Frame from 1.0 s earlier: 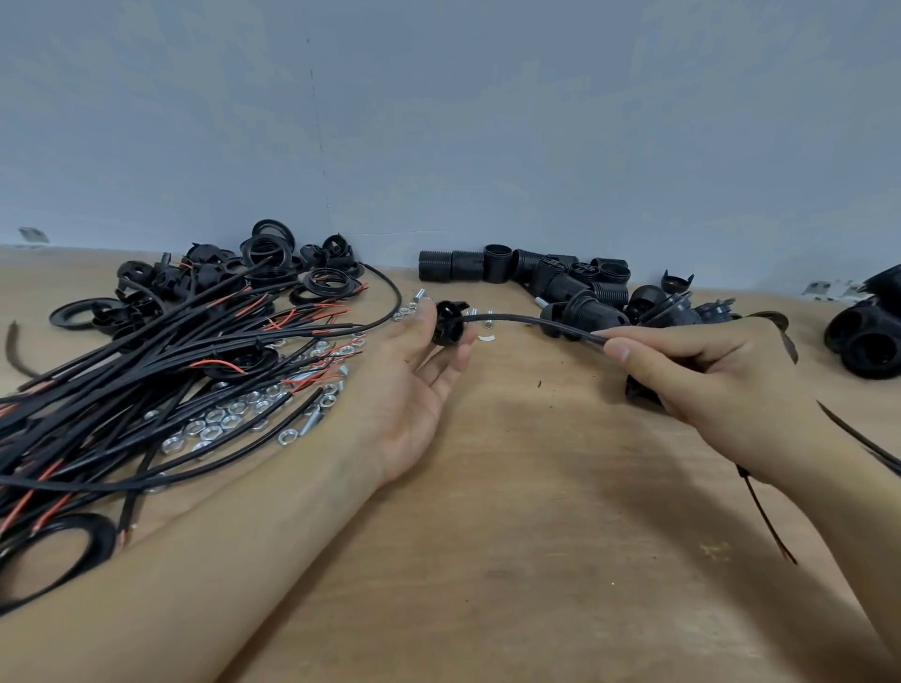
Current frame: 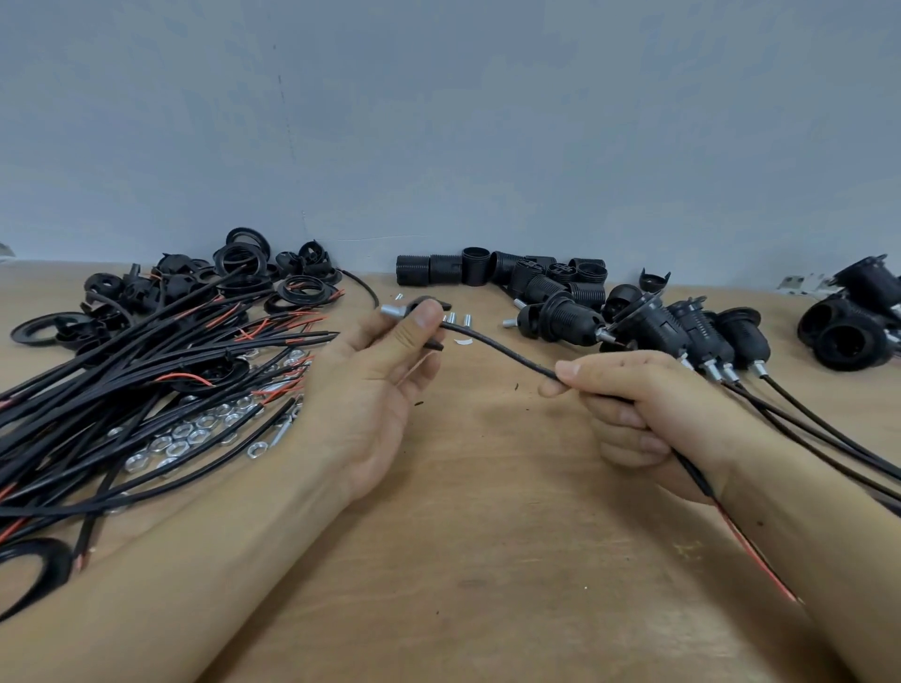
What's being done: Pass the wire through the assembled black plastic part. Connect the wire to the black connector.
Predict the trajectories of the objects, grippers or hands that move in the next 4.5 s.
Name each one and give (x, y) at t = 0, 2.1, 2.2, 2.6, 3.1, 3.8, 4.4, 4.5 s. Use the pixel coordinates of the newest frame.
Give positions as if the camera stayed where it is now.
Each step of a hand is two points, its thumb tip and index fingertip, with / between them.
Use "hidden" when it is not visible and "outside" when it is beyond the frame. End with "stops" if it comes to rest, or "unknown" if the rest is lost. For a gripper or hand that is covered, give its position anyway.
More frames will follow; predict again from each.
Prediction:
black cable with red and black wires: (552, 375) (592, 538) (610, 534) (488, 339) (805, 476) (811, 481) (755, 456) (754, 457)
black socket cap with metal stem: (424, 317) (611, 368) (625, 358) (563, 339) (544, 404) (553, 401) (552, 439) (550, 436)
black threaded socket housing: (412, 270) (412, 270) (412, 270) (412, 270) (424, 269) (396, 271) (467, 396) (464, 395)
right hand: (559, 362)/(542, 391) (602, 311)/(574, 325) (615, 296)/(589, 315) (514, 334)/(517, 349) (519, 351)/(520, 357) (534, 336)/(533, 346) (510, 361)/(508, 381) (511, 354)/(511, 374)

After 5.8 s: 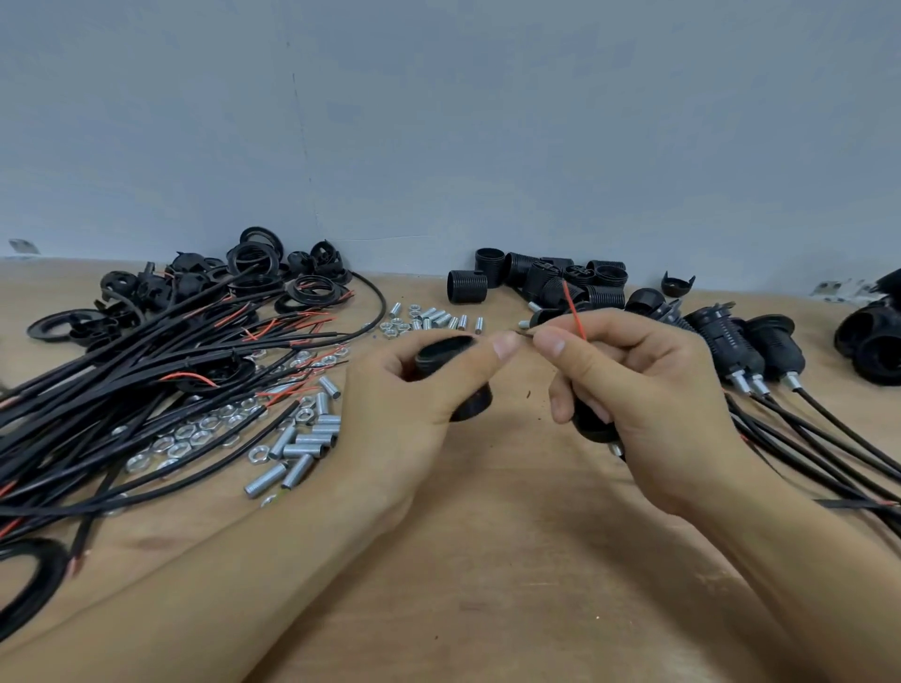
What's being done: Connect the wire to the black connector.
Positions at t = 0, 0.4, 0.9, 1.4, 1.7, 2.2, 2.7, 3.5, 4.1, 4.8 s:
black cable with red and black wires: (842, 503) (781, 502) (762, 494) (754, 493) (743, 488) (739, 492) (744, 498) (770, 529) (743, 509) (746, 500)
black socket cap with metal stem: (594, 424) (599, 410) (592, 425) (579, 430) (572, 436) (562, 437) (562, 434) (573, 426) (567, 426) (566, 431)
black threaded socket housing: (455, 376) (461, 398) (463, 401) (462, 401) (462, 402) (462, 402) (455, 400) (465, 399) (466, 400) (467, 406)
left hand: (513, 344)/(497, 358) (459, 343)/(467, 376) (458, 347)/(465, 379) (447, 350)/(455, 385) (446, 352)/(457, 385) (445, 352)/(456, 384) (437, 350)/(449, 373) (436, 344)/(464, 373) (430, 339)/(475, 373) (426, 332)/(452, 383)
right hand: (552, 336)/(541, 348) (513, 380)/(510, 392) (504, 398)/(510, 426) (502, 404)/(513, 426) (494, 416)/(504, 435) (481, 415)/(490, 429) (465, 412)/(468, 420) (487, 389)/(485, 408) (492, 387)/(496, 405) (494, 398)/(505, 414)

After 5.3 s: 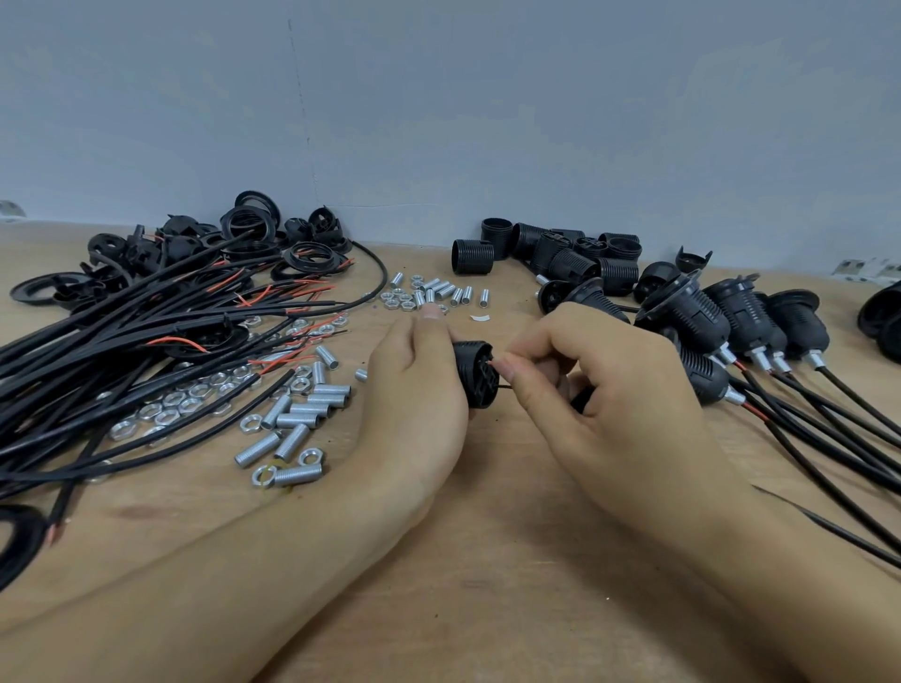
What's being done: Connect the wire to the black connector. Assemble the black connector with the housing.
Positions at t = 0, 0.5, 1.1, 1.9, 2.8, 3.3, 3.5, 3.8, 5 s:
black cable with red and black wires: (791, 504) (778, 497) (835, 540) (875, 568) (777, 524) (518, 396) (884, 536) outside (609, 444)
black socket cap with metal stem: (581, 399) (580, 402) (581, 396) (563, 415) (566, 416) (560, 432) (567, 441) (565, 440) (519, 383)
left hand: (431, 296)/(467, 349) (433, 301)/(458, 354) (436, 307)/(471, 364) (422, 303)/(469, 346) (405, 308)/(436, 361) (499, 325)/(496, 352) (532, 326)/(505, 354) (524, 389)/(508, 369) (492, 310)/(493, 342)
right hand: (506, 355)/(512, 378) (503, 361)/(514, 382) (496, 352)/(499, 382) (495, 376)/(487, 381) (489, 380)/(487, 392) (569, 298)/(514, 336) (593, 279)/(533, 322) (588, 292)/(549, 318) (519, 384)/(501, 359)

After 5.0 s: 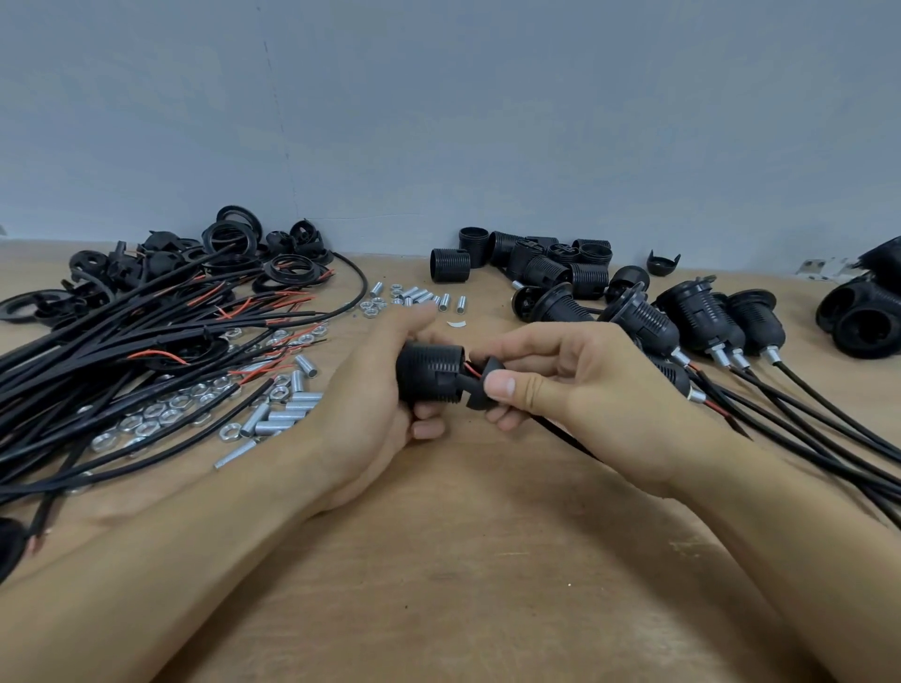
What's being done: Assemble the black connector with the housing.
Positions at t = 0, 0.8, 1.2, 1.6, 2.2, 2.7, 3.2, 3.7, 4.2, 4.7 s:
black cable with red and black wires: (570, 439) (483, 382) (496, 388) (510, 395) (531, 406) (776, 525) (729, 506) (856, 555) outside outside
black socket cap with metal stem: (486, 384) (493, 388) (492, 391) (488, 387) (466, 380) (464, 416) (450, 408) (508, 339) (524, 323) (541, 300)
black threaded socket housing: (429, 373) (451, 384) (449, 388) (453, 389) (413, 378) (410, 418) (403, 409) (464, 327) (480, 310) (502, 281)
black plastic shade ring: (291, 270) (291, 270) (291, 270) (291, 270) (291, 270) (291, 270) (291, 270) (291, 270) (311, 258) (393, 263)
left hand: (458, 316)/(462, 347) (451, 356)/(466, 365) (447, 362)/(473, 365) (444, 359)/(480, 353) (376, 265)/(472, 309) (350, 263)/(494, 320) (334, 252)/(471, 313) (413, 320)/(426, 337) (301, 262)/(288, 251) (431, 291)/(382, 253)
right hand: (485, 385)/(468, 362) (481, 416)/(457, 359) (478, 422)/(460, 359) (469, 405)/(455, 349) (441, 413)/(431, 351) (467, 391)/(455, 350) (448, 405)/(440, 347) (491, 362)/(483, 322) (508, 341)/(502, 307) (522, 318)/(522, 284)

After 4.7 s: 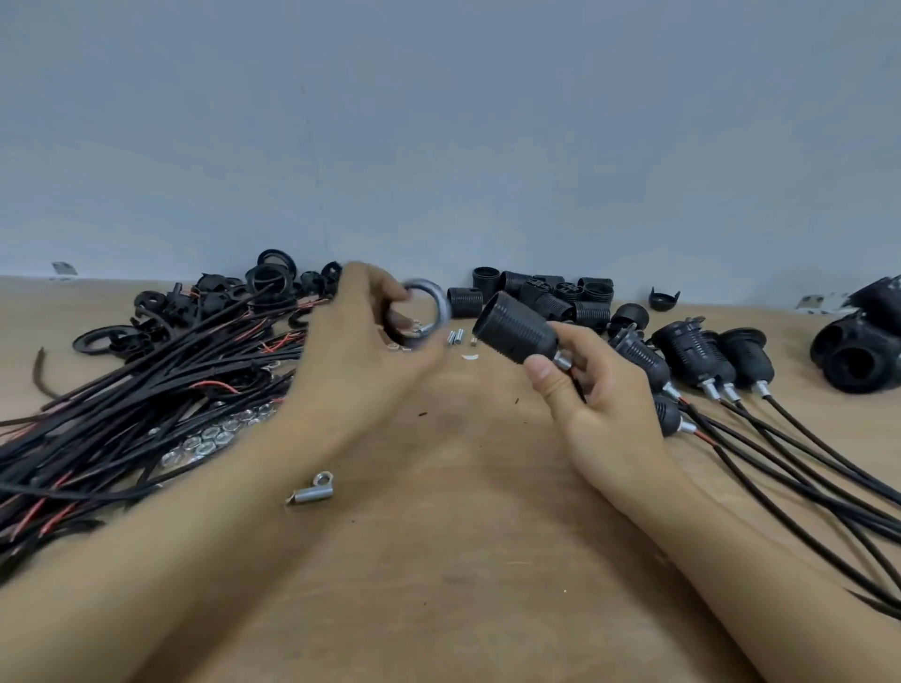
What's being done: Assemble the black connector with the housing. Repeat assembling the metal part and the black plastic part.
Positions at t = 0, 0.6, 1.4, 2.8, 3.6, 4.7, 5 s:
black cable with red and black wires: (876, 604) (553, 408) (741, 520) (748, 530) (775, 429) (676, 468) (676, 468)
black socket cap with metal stem: (542, 344) (514, 367) (504, 395) (523, 370) hidden (647, 336) (647, 336)
black threaded socket housing: (508, 327) (480, 356) (471, 385) (490, 362) (621, 318) (630, 317) (630, 317)
black plastic shade ring: (417, 313) (416, 350) (431, 379) (459, 362) hidden (619, 304) (619, 304)
left hand: (448, 335)/(408, 303) (416, 337)/(427, 339) (440, 363)/(457, 355) (346, 292)/(405, 316) (381, 374)/(378, 367) (366, 368)/(361, 379) (364, 368)/(369, 379)
right hand: (526, 358)/(525, 330) (502, 384)/(497, 345) (499, 407)/(500, 361) (515, 377)/(511, 350) (605, 328)/(614, 311) (439, 457)/(439, 423) (400, 438)/(399, 424)

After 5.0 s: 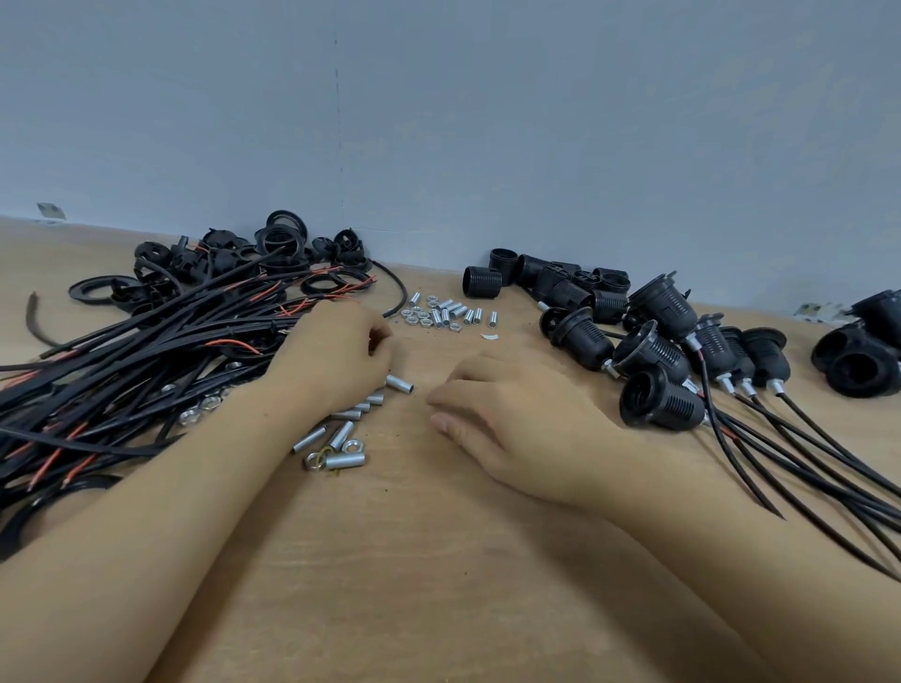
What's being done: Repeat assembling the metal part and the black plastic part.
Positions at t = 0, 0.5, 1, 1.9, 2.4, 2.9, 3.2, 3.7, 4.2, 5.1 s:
threaded metal tube: (398, 383) (451, 404) (503, 409) (509, 352) (505, 358) (517, 349) (519, 348) (517, 351) (502, 371) (515, 381)
small metal nut: hidden hidden hidden (500, 348) (499, 357) (509, 347) (514, 346) (516, 351) (504, 371) (519, 381)
left hand: (387, 340)/(389, 351) (388, 345)/(404, 339) (400, 338)/(416, 318) (496, 370)/(498, 333) (493, 386)/(502, 321) (456, 287)/(497, 301) (449, 283)/(503, 304) (426, 264)/(489, 300) (497, 380)/(510, 342) (473, 351)/(476, 363)
right hand: (434, 411)/(428, 397) (462, 391)/(464, 389) (509, 409)/(514, 411) (516, 357)/(518, 355) (520, 349)/(513, 365) (531, 340)/(526, 355) (531, 340)/(523, 353) (530, 344)/(525, 360) (513, 365)/(514, 378) (520, 374)/(527, 377)

